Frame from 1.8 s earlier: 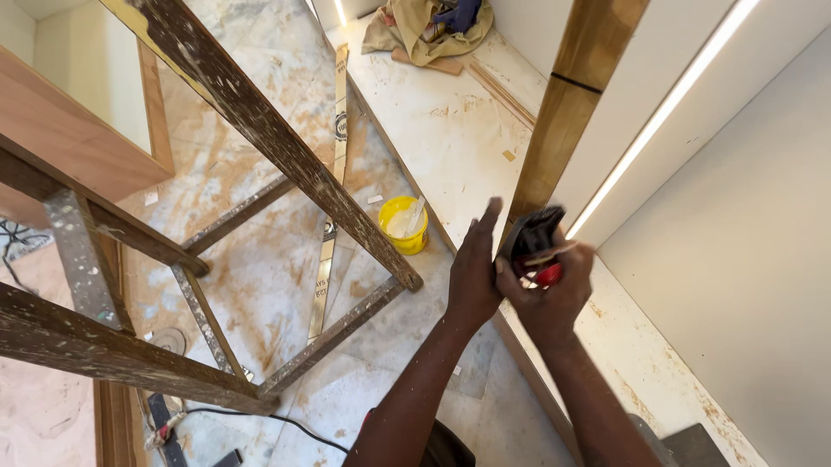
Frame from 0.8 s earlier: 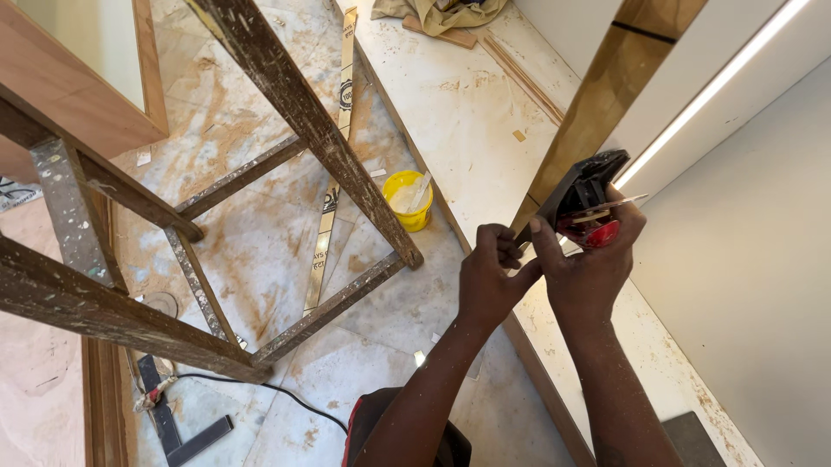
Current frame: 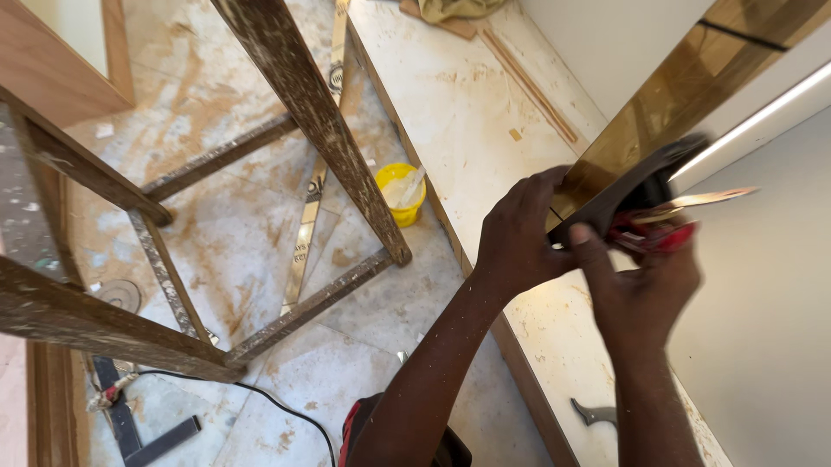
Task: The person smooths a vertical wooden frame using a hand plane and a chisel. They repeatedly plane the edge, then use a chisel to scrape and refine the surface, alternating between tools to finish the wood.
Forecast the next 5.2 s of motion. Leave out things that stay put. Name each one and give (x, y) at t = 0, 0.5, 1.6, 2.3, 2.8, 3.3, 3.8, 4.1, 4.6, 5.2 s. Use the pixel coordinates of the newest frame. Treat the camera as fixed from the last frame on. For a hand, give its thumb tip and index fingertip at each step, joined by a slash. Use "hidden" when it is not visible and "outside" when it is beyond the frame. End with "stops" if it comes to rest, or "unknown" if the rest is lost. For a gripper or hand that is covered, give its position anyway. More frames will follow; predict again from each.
black hand plane with red handles: (639, 201) (628, 227) (561, 265) (585, 251) (767, 126) (570, 264) (717, 186) (555, 265) (526, 352) (531, 291)
left hand: (592, 246)/(561, 173) (580, 265)/(551, 192) (538, 284)/(517, 232) (563, 272)/(536, 207) (666, 215)/(615, 113) (560, 283)/(528, 217) (663, 236)/(616, 140) (521, 259)/(506, 225) (529, 389)/(507, 331) (530, 285)/(522, 276)
right hand: (578, 230)/(631, 208) (570, 241)/(623, 213) (522, 281)/(571, 253) (538, 264)/(593, 248) (671, 208)/(777, 162) (533, 280)/(587, 249) (630, 229)/(728, 206) (535, 288)/(592, 256) (544, 340)/(521, 339) (541, 301)/(505, 312)

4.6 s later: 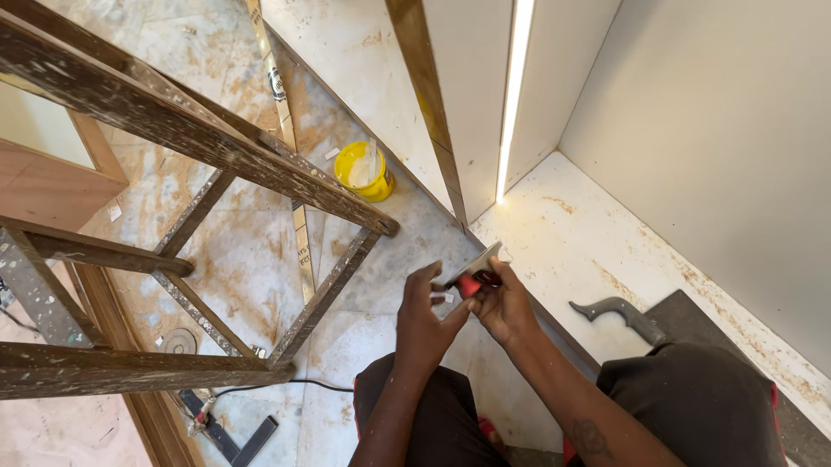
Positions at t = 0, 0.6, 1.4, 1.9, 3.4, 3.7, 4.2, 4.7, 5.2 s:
black hand plane with red handles: (473, 274) (470, 219) (465, 216) (463, 206) (450, 123) (460, 202) (460, 190) (465, 71) (422, 190)
left hand: (472, 304)/(438, 261) (458, 214)/(447, 209) (490, 223)/(441, 191) (482, 202)/(441, 171) (481, 135)/(379, 63) (479, 205)/(422, 168) (480, 191)/(424, 149) (489, 96)/(381, 12) (449, 187)/(385, 136)
right hand: (495, 258)/(477, 265) (486, 225)/(465, 247) (472, 238)/(486, 227) (473, 232)/(480, 228) (461, 185)/(487, 152) (469, 231)/(478, 224) (473, 224)/(484, 212) (471, 165)/(503, 126) (440, 232)/(460, 192)

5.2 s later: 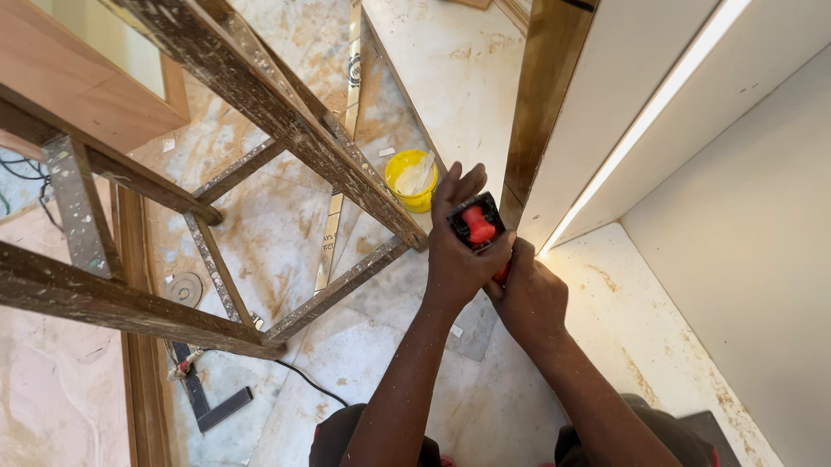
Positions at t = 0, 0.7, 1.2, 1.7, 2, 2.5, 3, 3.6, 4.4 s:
black hand plane with red handles: (478, 228) (510, 249) (515, 229) (551, 116) (535, 188) (503, 247) (504, 252) (533, 151) (454, 356)
left hand: (510, 237)/(459, 166) (534, 255)/(489, 203) (542, 240)/(487, 173) (597, 150)/(487, 27) (568, 209)/(492, 116) (524, 255)/(482, 201) (529, 255)/(493, 210) (579, 174)/(474, 55) (434, 339)/(441, 308)
right hand: (481, 273)/(515, 239) (513, 270)/(525, 262) (513, 262)/(531, 255) (522, 215)/(593, 155) (524, 253)/(561, 217) (501, 277)/(514, 271) (505, 277)/(514, 274) (515, 226)/(565, 182) (466, 369)/(462, 378)

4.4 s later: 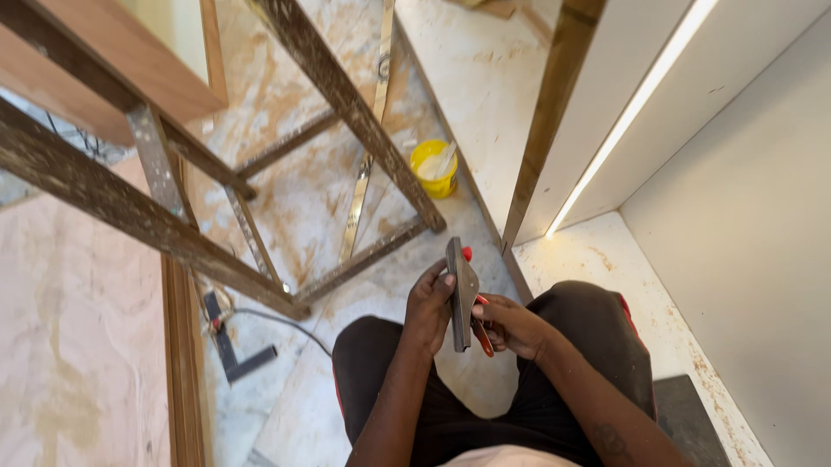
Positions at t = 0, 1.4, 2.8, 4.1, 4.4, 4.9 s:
black hand plane with red handles: (465, 294) (578, 294) outside outside outside outside
left hand: (450, 274)/(456, 257) (573, 267)/(571, 263) outside outside outside unknown
right hand: (474, 305)/(470, 317) (556, 358)/(580, 312) outside outside outside outside

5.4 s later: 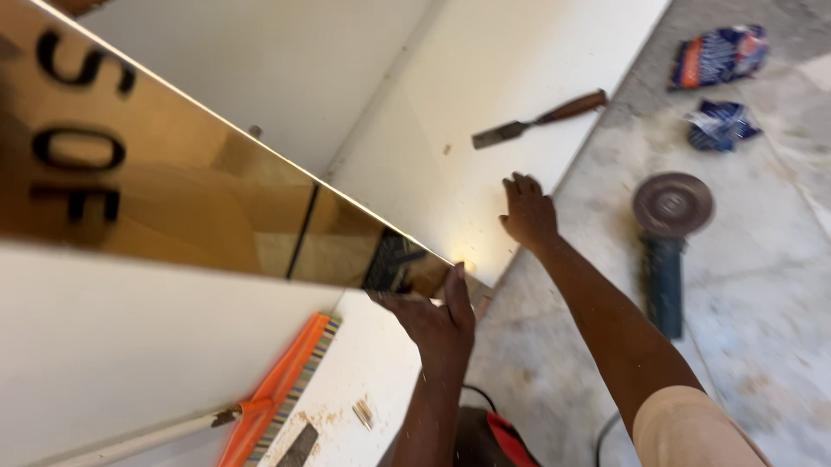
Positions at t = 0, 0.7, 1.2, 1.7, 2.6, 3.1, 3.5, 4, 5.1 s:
chisel with brown wooden handle: (538, 121) (545, 129) (610, 313) (698, 431) (642, 436) outside outside outside hidden
left hand: (461, 279)/(390, 291) (460, 274)/(454, 248) (509, 256)/(479, 223) (574, 300)/(548, 293) (512, 293)/(515, 294) (491, 341)/(504, 344) outside outside outside
right hand: (503, 216)/(508, 180) (538, 148)/(544, 139) (562, 293)/(559, 303) (566, 348)/(564, 330) (583, 398)/(587, 397) (577, 406)/(584, 399) outside/(590, 443) outside outside

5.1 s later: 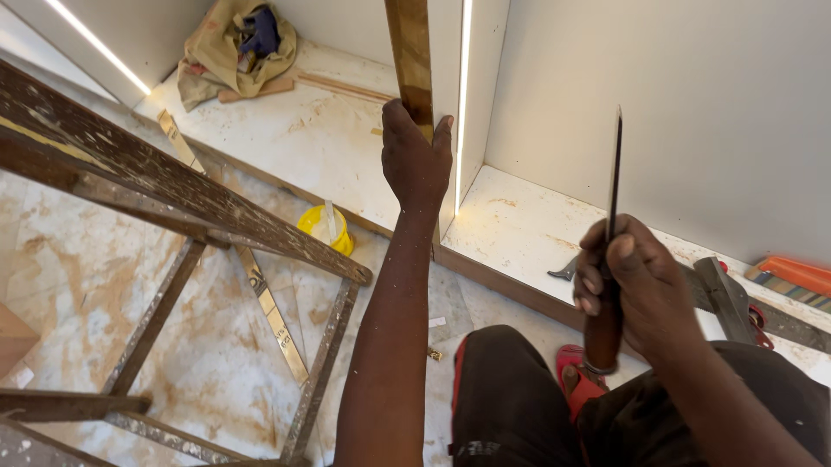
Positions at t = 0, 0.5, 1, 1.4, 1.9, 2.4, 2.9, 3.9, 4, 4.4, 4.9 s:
chisel with brown wooden handle: (610, 246) (492, 231) (479, 237) (463, 203) (449, 210) stops
left hand: (450, 117)/(406, 105) (465, 121)/(423, 110) (461, 126)/(423, 117) (480, 177)/(437, 176) (460, 201)/(446, 209) (459, 196)/(443, 193) (456, 200)/(443, 197) stops
right hand: (627, 241)/(590, 253) (489, 203)/(487, 230) (479, 214)/(475, 242) (466, 211)/(457, 226) (461, 206)/(449, 222) (460, 212)/(460, 233) stops

